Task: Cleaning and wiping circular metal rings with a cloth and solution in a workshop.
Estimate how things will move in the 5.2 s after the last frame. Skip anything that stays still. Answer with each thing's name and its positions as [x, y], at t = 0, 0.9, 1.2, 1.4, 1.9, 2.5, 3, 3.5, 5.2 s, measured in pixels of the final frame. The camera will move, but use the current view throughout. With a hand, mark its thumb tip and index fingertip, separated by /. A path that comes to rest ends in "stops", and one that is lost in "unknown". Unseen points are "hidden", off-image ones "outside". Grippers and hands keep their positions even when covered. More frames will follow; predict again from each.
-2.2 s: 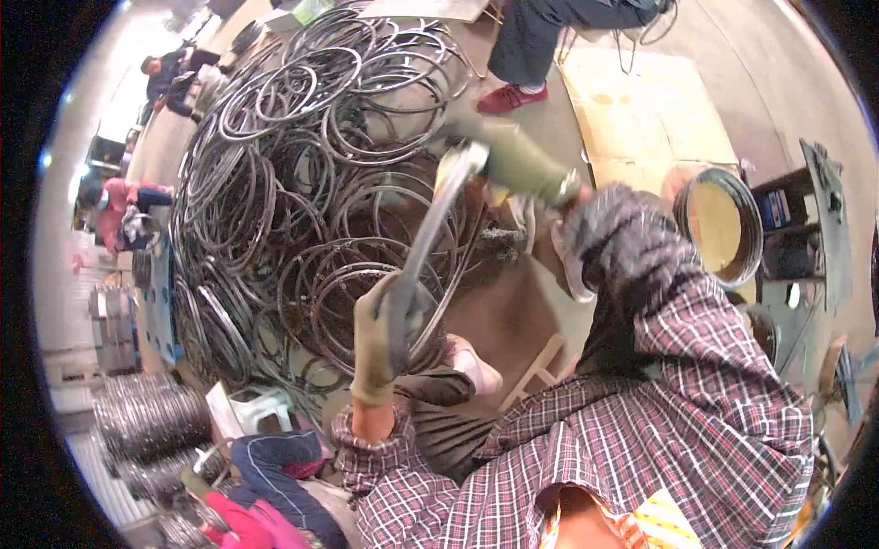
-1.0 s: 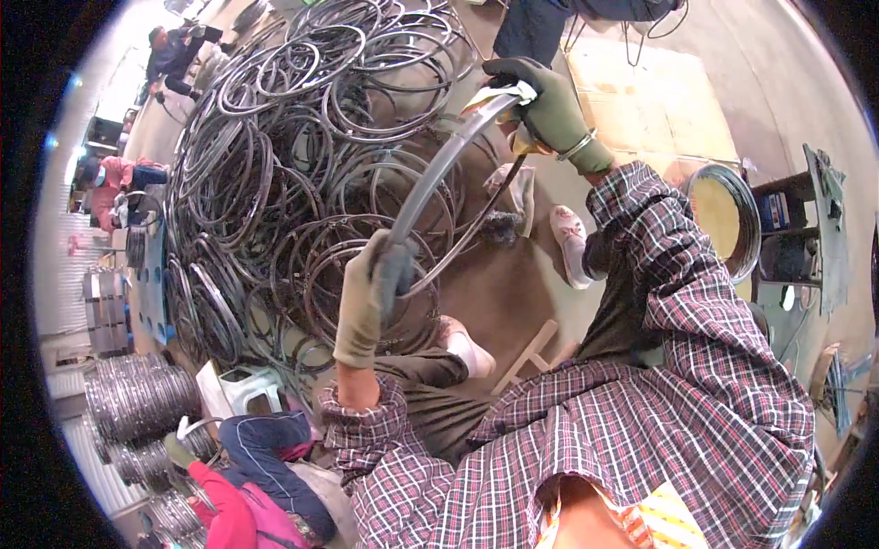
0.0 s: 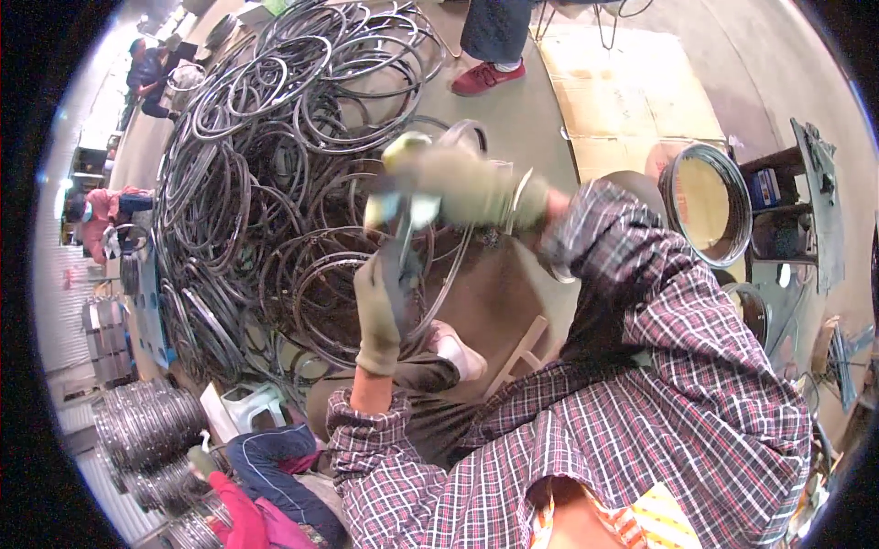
metal ring: [439, 231] [418, 243] [414, 245] [424, 252] [406, 258] [380, 260] [438, 257] [425, 238] [429, 211]
multicolored wiping cloth: [405, 178] [452, 177] [449, 189] [433, 216] [445, 203] [486, 77] [440, 186] [458, 153] [485, 151]
left hand: [382, 253]/[399, 246] [358, 256]/[382, 277] [388, 256]/[384, 250] [393, 250]/[383, 248] [368, 253]/[364, 254] [316, 255]/[331, 255] [383, 251]/[393, 259] [384, 257]/[396, 261] [362, 261]/[384, 262]
right hand: [432, 198]/[389, 181] [465, 167]/[438, 140] [449, 177]/[426, 155] [442, 218]/[401, 201] [458, 174]/[429, 152] [520, 72]/[508, 58] [444, 184]/[413, 154] [448, 157]/[438, 137] [469, 119]/[448, 102]

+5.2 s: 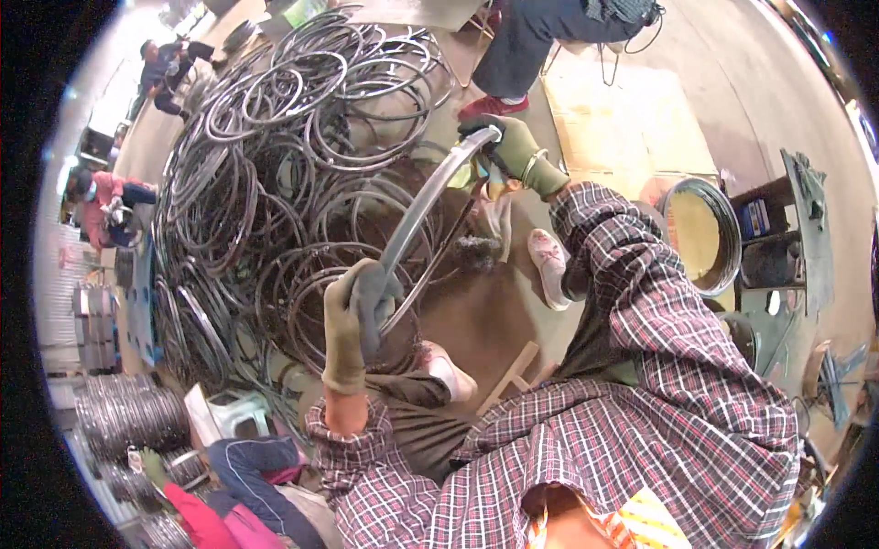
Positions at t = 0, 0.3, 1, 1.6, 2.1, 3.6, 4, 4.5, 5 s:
metal ring: [434, 231] [418, 272] [413, 250] [455, 244] [437, 265] [418, 263] [421, 265] [420, 250] [439, 258]
multicolored wiping cloth: [489, 178] [414, 203] [431, 188] [499, 179] [468, 212] [444, 181] [440, 194] [464, 169] [431, 195]
left hand: [370, 271]/[390, 275] [400, 244]/[415, 252] [384, 256]/[399, 263] [365, 259]/[365, 238] [380, 258]/[385, 251] [379, 265]/[385, 266] [381, 269]/[385, 270] [354, 273]/[368, 278] [404, 262]/[406, 251]
right hand: [475, 148]/[457, 130] [457, 182]/[446, 182] [445, 178]/[425, 159] [479, 142]/[477, 143] [453, 182]/[439, 175] [446, 189]/[423, 167] [427, 205]/[405, 190] [465, 170]/[436, 150] [422, 232]/[387, 220]

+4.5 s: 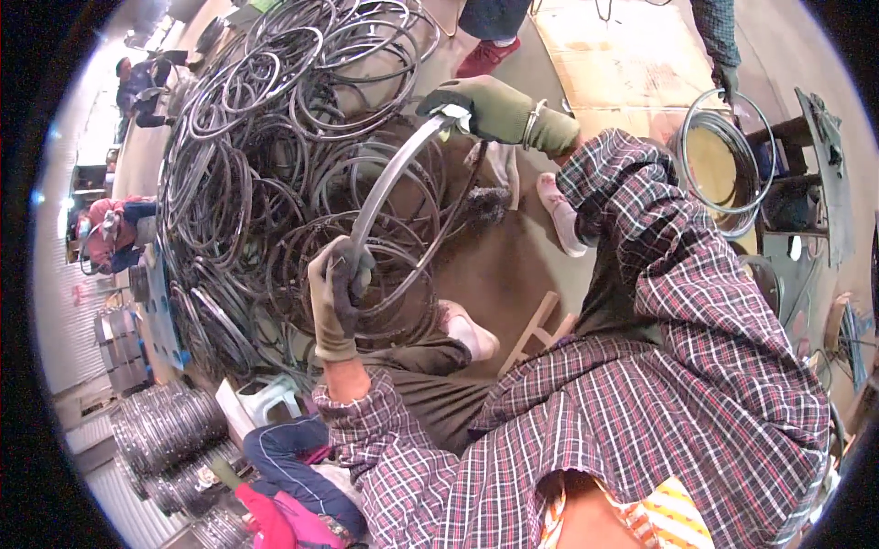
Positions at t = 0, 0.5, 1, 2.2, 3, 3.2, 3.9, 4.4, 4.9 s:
metal ring: [416, 213] [438, 218] [439, 237] [418, 242] [421, 242] [424, 246] [427, 237] [437, 236] [441, 217]
multicolored wiping cloth: [455, 119] [420, 152] [435, 171] [424, 171] [433, 161] [441, 166] [411, 143] [428, 143] [467, 108]
left hand: [346, 248]/[364, 250] [400, 227]/[402, 215] [406, 238]/[409, 229] [392, 237]/[401, 234] [388, 240]/[395, 235] [395, 240]/[404, 238] [393, 229]/[402, 225] [394, 243]/[395, 231] [367, 248]/[381, 240]
right hand: [457, 121]/[421, 104] [416, 193]/[375, 187] [413, 219]/[384, 211] [425, 171]/[401, 161] [435, 162]/[409, 150] [437, 167]/[412, 153] [410, 199]/[375, 208] [430, 188]/[397, 181] [461, 116]/[441, 99]

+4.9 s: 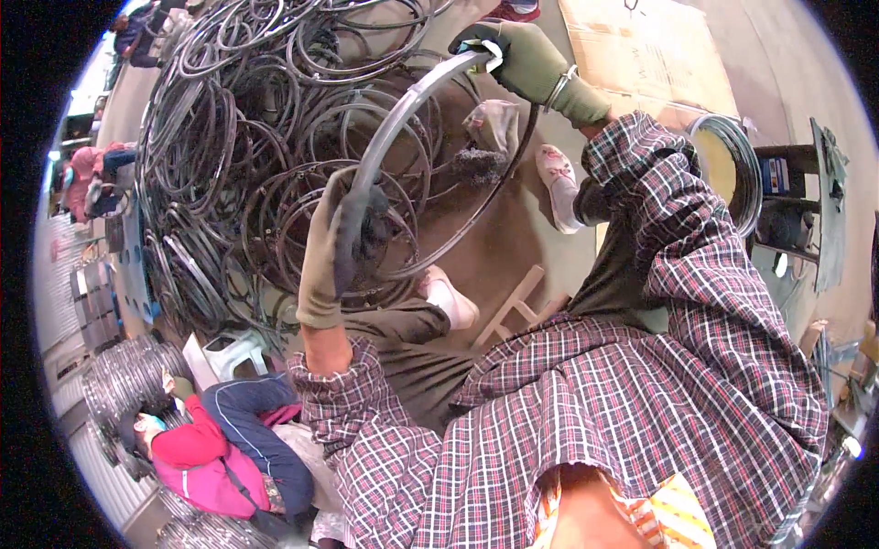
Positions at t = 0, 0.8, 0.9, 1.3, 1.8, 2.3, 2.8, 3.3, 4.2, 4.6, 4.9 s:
metal ring: [442, 167] [436, 179] [436, 180] [444, 197] [438, 157] [448, 170] [441, 177] [440, 182] [418, 184] [444, 155] [418, 182]
multicolored wiping cloth: [486, 56] [452, 100] [452, 102] [454, 118] [465, 49] [396, 146] [398, 169] [436, 105] [419, 115] [412, 131] [446, 88]
left hand: [356, 193]/[372, 185] [406, 146]/[408, 142] [406, 146]/[408, 144] [351, 128]/[360, 128] [373, 157]/[398, 164] [383, 157]/[399, 170] [384, 166]/[398, 195] [386, 176]/[398, 192] [395, 187]/[399, 195] [401, 177]/[391, 169] [376, 163]/[379, 154]
right hand: [478, 64]/[460, 43] [447, 102]/[419, 91] [447, 102]/[419, 92] [463, 114]/[421, 97] [460, 58]/[436, 31] [413, 111]/[394, 98] [405, 144]/[370, 135] [433, 102]/[400, 89] [434, 126]/[414, 100] [425, 132]/[397, 116] [445, 87]/[428, 64]

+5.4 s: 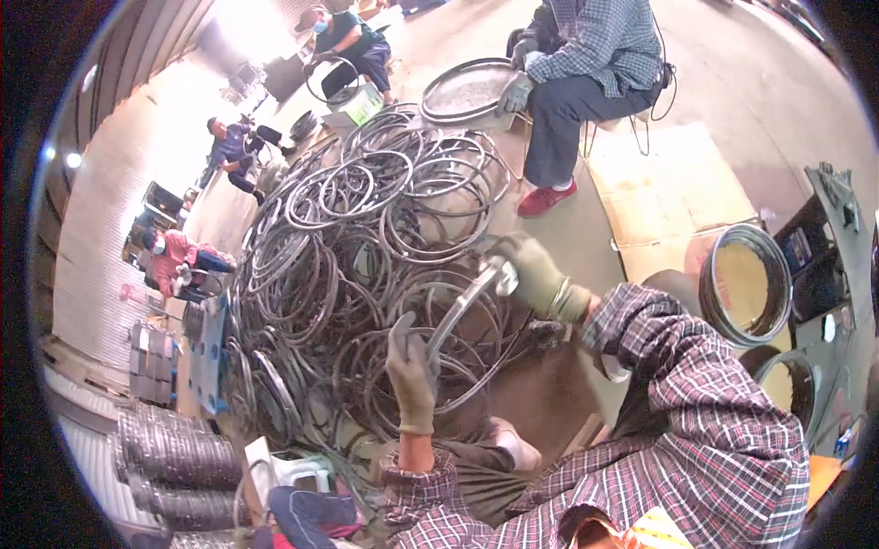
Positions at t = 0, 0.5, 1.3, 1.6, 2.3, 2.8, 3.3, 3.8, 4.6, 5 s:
metal ring: [478, 336] [492, 334] [500, 328] [479, 317] [486, 328] [490, 324] [479, 328] [496, 339] [492, 319] [501, 344]
multicolored wiping cloth: [501, 277] [476, 342] [486, 321] [534, 245] [528, 261] [521, 266] [515, 262] [486, 290] [520, 228] [523, 245]
left hand: [424, 334]/[421, 316] [442, 330]/[438, 305] [448, 334]/[445, 309] [392, 343]/[391, 325] [449, 335]/[444, 330] [456, 340]/[456, 335] [447, 345]/[451, 339] [470, 337]/[476, 338] [416, 336]/[432, 345] [386, 325]/[404, 326]
right hand: [501, 281]/[491, 262] [483, 317]/[472, 310] [494, 311]/[481, 301] [527, 246]/[519, 225] [521, 267]/[509, 247] [527, 264]/[513, 249] [519, 262]/[512, 249] [506, 280]/[495, 267] [529, 222]/[526, 212] [524, 236]/[521, 225]

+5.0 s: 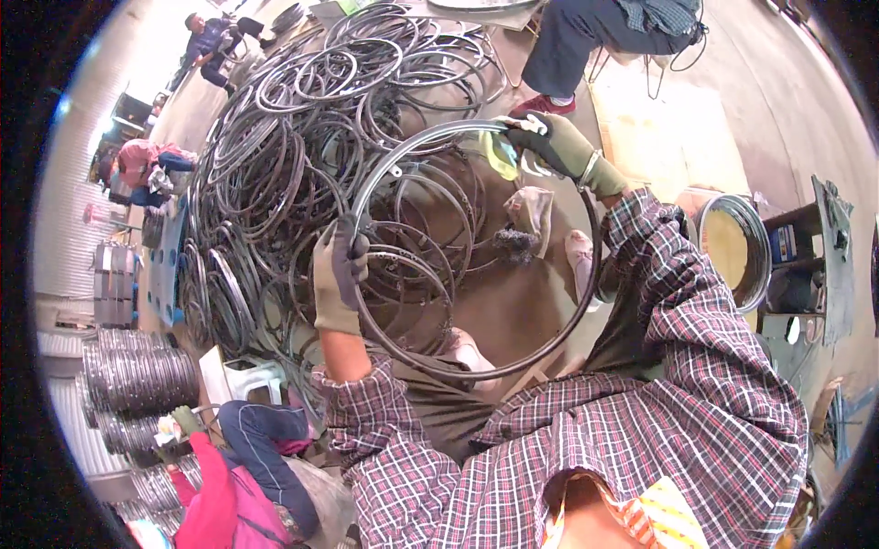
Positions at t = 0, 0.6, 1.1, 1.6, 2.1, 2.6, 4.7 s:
metal ring: [474, 250] [513, 262] [509, 276] [527, 268] [523, 273] [520, 270] [505, 229]
multicolored wiping cloth: [511, 147] [448, 131] [569, 161] [428, 167] [586, 156] [588, 172] [547, 177]
left hand: [346, 217]/[365, 220] [369, 206]/[387, 209] [366, 242]/[376, 225] [369, 245]/[373, 215] [371, 242]/[375, 225] [363, 259]/[366, 238] [453, 240]/[460, 242]
right hand: [514, 137]/[511, 126] [469, 152]/[442, 133] [582, 168]/[577, 147] [472, 147]/[453, 129] [591, 167]/[592, 139] [598, 177]/[605, 163] [557, 187]/[544, 165]

